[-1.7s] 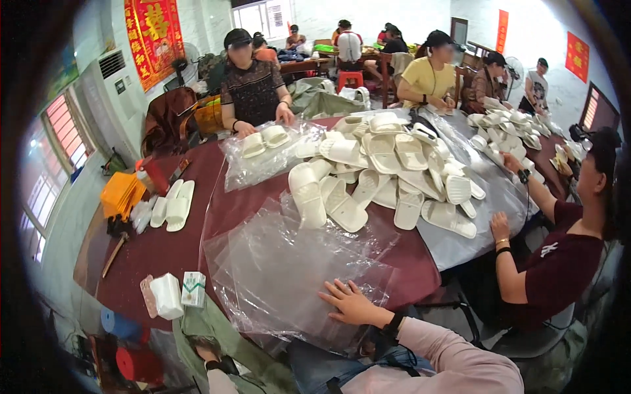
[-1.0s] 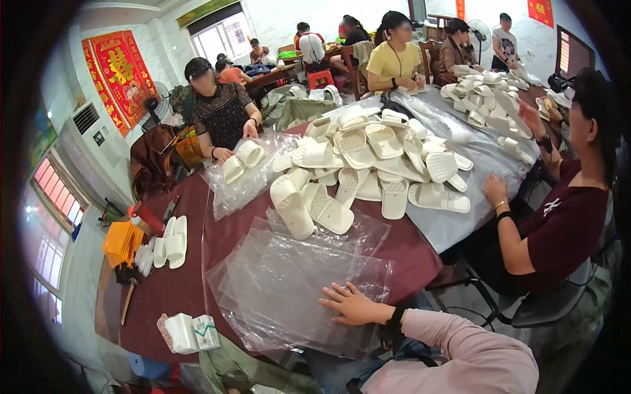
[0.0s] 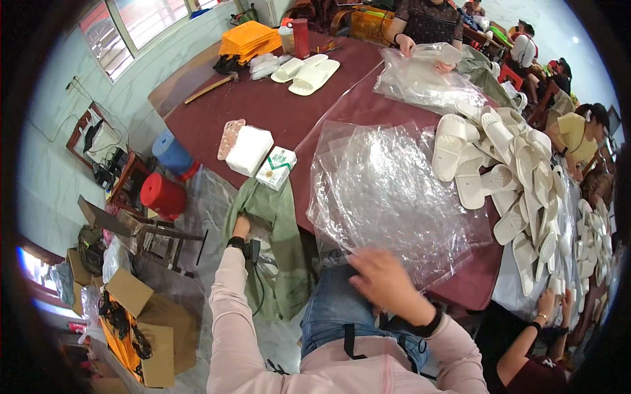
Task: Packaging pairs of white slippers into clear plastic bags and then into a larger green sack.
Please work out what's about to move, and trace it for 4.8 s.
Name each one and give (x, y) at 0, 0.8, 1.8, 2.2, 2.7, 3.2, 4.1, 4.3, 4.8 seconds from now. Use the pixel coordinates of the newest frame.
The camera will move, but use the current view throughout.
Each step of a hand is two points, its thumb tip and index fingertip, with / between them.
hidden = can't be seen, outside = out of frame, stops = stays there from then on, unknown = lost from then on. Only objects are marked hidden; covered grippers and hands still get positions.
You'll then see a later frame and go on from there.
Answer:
green woven sack: (271, 241) (281, 247) (272, 237) (273, 240) (276, 238) (277, 240) (285, 237) stops
white tissue pack: (249, 150) (249, 150) (249, 150) (253, 149) (239, 156) (258, 164) (252, 144) (252, 151) (252, 151)
left hand: (245, 212)/(246, 209) (259, 213)/(261, 215) (231, 197)/(224, 197) (255, 163)/(240, 146) (227, 161)/(228, 159) (249, 175)/(244, 168) (235, 148)/(238, 142) (240, 157)/(237, 150) (270, 166)/(254, 149)
right hand: (355, 283)/(354, 261) (311, 288)/(308, 284) (337, 210)/(338, 208) (337, 209)/(340, 207) (336, 213)/(338, 207) (332, 214)/(334, 212) stops

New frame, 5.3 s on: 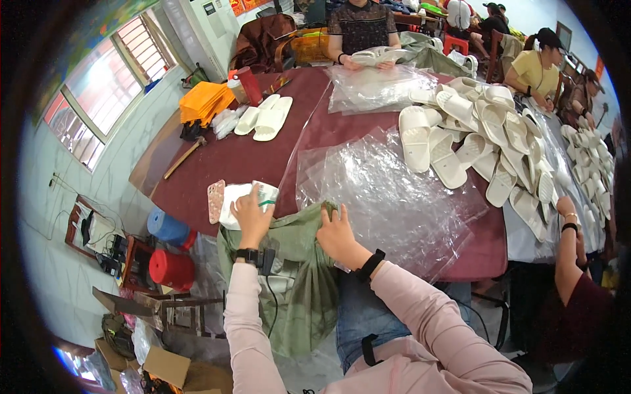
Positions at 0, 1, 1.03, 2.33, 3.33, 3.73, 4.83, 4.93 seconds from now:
green woven sack: (294, 278) (298, 286) (298, 286) (269, 273) (274, 278) (253, 279) (255, 284) (261, 281)
white and green drink carton: (265, 197) (285, 196) (284, 197) (273, 218) stops
left hand: (272, 210)/(257, 187) (293, 204)/(279, 187) (293, 205)/(279, 187) (197, 242)/(198, 243) (279, 332)/(270, 335) (180, 313)/(178, 306) (240, 227)/(218, 220) (250, 223)/(231, 216)
right hand: (323, 239)/(325, 232) (314, 251)/(317, 242) (311, 256)/(314, 249) (309, 265)/(309, 256) (311, 261)/(311, 256) (309, 253)/(311, 250) (318, 258)/(319, 257) (320, 257)/(322, 256)

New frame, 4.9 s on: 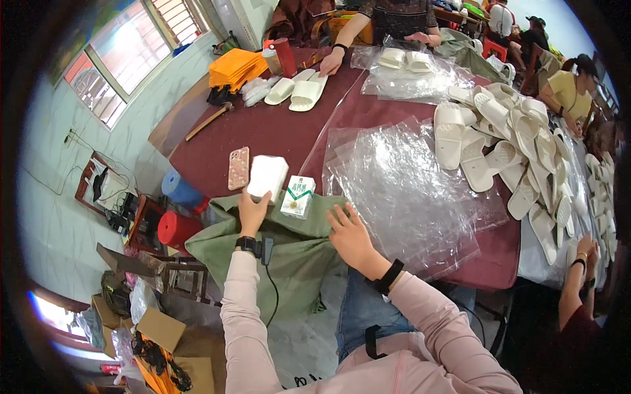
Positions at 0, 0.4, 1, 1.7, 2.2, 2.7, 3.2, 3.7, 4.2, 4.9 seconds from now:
green woven sack: (273, 256) (275, 253) (270, 255) (288, 256) (280, 247) (265, 255) (277, 258) (363, 264) stops
white tissue pack: (266, 177) (275, 175) (276, 169) (269, 182) stops
clear plastic bag: (407, 202) (407, 202) (407, 202) (407, 202) (407, 202) (423, 227) (387, 215) (413, 203) (426, 195) (426, 195)
left hand: (269, 195)/(250, 185) (276, 193)/(258, 180) (271, 188)/(257, 172) (254, 191)/(249, 182) (250, 229)/(246, 229) (280, 311)/(268, 297) (300, 295)/(294, 286) (365, 311)/(358, 303) (286, 334)/(283, 331) (259, 333)/(257, 330)
right hand: (336, 239)/(338, 238) (333, 241)/(335, 240) (330, 240)/(334, 239) (330, 241)/(331, 236) (328, 239)/(325, 232) (432, 255)/(439, 229) (405, 235)/(401, 209) (417, 260)/(415, 236) (402, 264)/(406, 237) (400, 263)/(403, 237)

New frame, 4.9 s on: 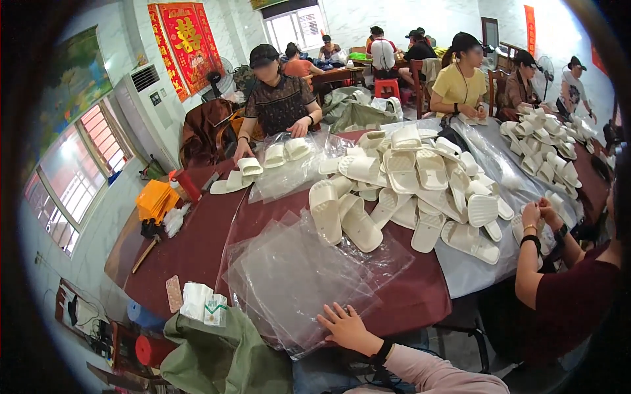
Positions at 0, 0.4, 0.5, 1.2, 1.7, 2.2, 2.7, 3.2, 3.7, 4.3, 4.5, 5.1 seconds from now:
white slipper: (402, 171) (402, 171) (402, 171) (402, 171) (402, 171) (402, 171) (405, 168) (377, 167) (341, 220) (323, 314) (328, 324) (309, 315)
white slipper: hidden hidden hidden hidden hidden hidden hidden (385, 155) (332, 196) (328, 284) (340, 285) (338, 283)
left hand: outside outside outside outside (323, 330)/(320, 310) (332, 326)/(327, 307) (336, 327)/(329, 307) (333, 328)/(326, 307) (304, 290)/(274, 266) (310, 284)/(299, 262) (306, 287)/(299, 267) (294, 318)/(283, 308)
right hand: (328, 337)/(318, 316) (328, 338)/(318, 316) (327, 338)/(318, 316) (328, 337)/(320, 316) (338, 320)/(333, 303) (417, 202)/(422, 201) (410, 181)/(405, 184) (400, 195)/(391, 191) (398, 237)/(384, 222) (377, 316)/(367, 303) (376, 321)/(368, 314) (357, 319)/(357, 313)

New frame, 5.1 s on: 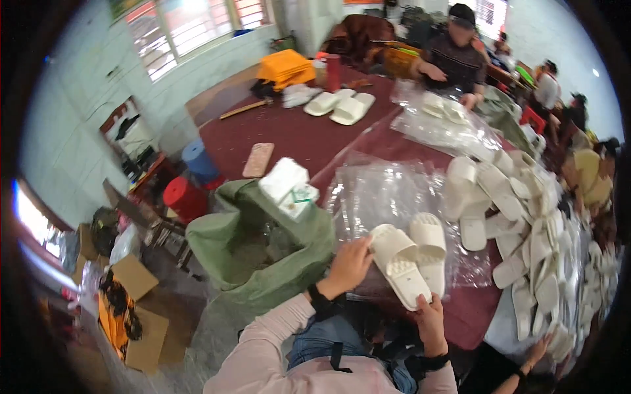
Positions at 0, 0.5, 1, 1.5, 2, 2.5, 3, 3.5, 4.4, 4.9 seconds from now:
white slipper: (399, 266) (384, 245) (395, 246) (424, 264) (410, 320) (427, 325) (412, 330) (417, 308) (418, 281) (417, 276)
white slipper: (429, 253) (426, 251) (429, 252) (453, 265) (435, 303) (454, 313) (446, 325) (448, 307) (447, 282) (443, 282)
clear plastic bag: (385, 212) (385, 212) (385, 212) (385, 212) (400, 232) (411, 238) (412, 248) (419, 269) (421, 272) (416, 277)
left hand: (372, 257)/(370, 241) (366, 278)/(368, 262) (366, 279)/(373, 260) (378, 289)/(390, 262) (384, 279)/(394, 271) (401, 265)/(407, 258) (411, 277)/(420, 270) (409, 318)/(424, 316) (408, 302)/(407, 273) (389, 330)/(399, 307)
right hand: (419, 296)/(420, 290) (387, 271)/(393, 255) (399, 251)/(405, 241) (427, 268)/(431, 256) (407, 329)/(408, 311) (423, 335)/(424, 327) (408, 334)/(414, 326) (413, 321)/(419, 311) (415, 294)/(427, 282) (411, 277)/(413, 271)

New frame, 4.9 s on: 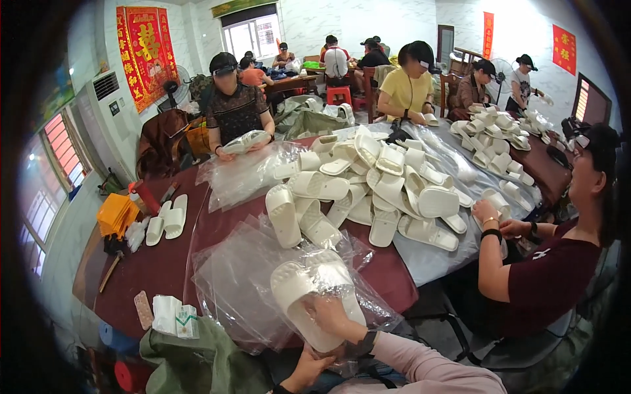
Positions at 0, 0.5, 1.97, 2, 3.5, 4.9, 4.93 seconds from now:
green woven sack: (197, 361) (197, 361) (171, 380) (169, 383) hidden (196, 366) (196, 366)
white slipper: (306, 307) (287, 294) (275, 347) (260, 360) hidden hidden hidden
white slipper: (335, 291) (326, 296) (241, 330) (228, 343) hidden hidden hidden
clear plastic bag: (323, 300) (309, 304) (270, 340) (258, 351) hidden hidden hidden
left hand: (334, 356)/(324, 335) (303, 327)/(301, 316) (232, 391)/(205, 374) outside/(210, 376) (262, 299)/(276, 297) (304, 320)/(296, 302) (303, 319)/(296, 302)
right hand: (308, 310)/(306, 304) (336, 358)/(325, 339) (335, 337)/(331, 314) (320, 348)/(311, 326) (280, 366)/(263, 354) (331, 286)/(332, 271) (332, 281)/(334, 265)

